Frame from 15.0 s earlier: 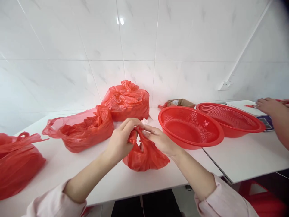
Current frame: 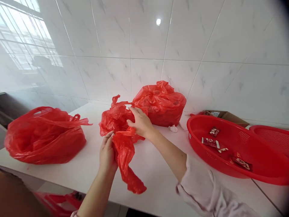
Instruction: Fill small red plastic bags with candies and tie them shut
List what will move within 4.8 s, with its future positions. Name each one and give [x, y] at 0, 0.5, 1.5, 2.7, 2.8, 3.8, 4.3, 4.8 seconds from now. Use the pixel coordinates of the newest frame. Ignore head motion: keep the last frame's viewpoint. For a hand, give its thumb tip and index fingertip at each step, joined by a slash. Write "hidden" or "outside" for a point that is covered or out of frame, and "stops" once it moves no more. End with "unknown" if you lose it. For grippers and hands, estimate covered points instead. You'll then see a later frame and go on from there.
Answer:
small red plastic bag: [125, 157] [162, 169] [198, 185] [183, 181] [188, 184] outside [211, 181] [204, 180]
red and white candy packets: [210, 142] [210, 142] [210, 142] [210, 142] [210, 142] [213, 141] [227, 154] [212, 168]
left hand: [115, 136]/[113, 135] [148, 137]/[144, 135] [157, 161]/[154, 155] [172, 175]/[175, 176] [156, 158]/[157, 159] [180, 175]/[184, 168] [181, 157]/[179, 147] [179, 164]/[182, 150]
right hand: [128, 120]/[129, 107] [176, 155]/[174, 158] [265, 202]/[264, 216] [213, 209]/[192, 181] outside/[199, 201] [218, 147]/[211, 140] [227, 152]/[217, 152] [217, 163]/[203, 159]

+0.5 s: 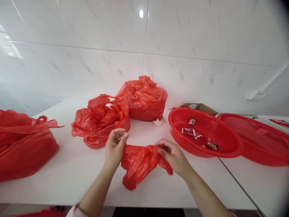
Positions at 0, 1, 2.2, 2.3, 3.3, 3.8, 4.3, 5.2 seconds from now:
small red plastic bag: [142, 163] [175, 171] [163, 170] [168, 172] [206, 196] [186, 165] [181, 165] [178, 166]
red and white candy packets: [189, 131] [189, 131] [189, 131] [189, 131] [190, 130] [196, 140] [184, 154] [184, 154]
left hand: [128, 133]/[124, 132] [139, 156]/[137, 151] [152, 167]/[156, 167] [138, 153]/[140, 154] [161, 165]/[165, 158] [162, 148]/[161, 139] [160, 155]/[163, 142] [153, 163]/[156, 159]
right hand: [155, 147]/[154, 150] [223, 174]/[222, 185] [187, 188]/[171, 168] [199, 198]/[177, 184] [194, 135]/[189, 130] [196, 138]/[189, 139] [190, 149]/[180, 147] [204, 144]/[200, 140]

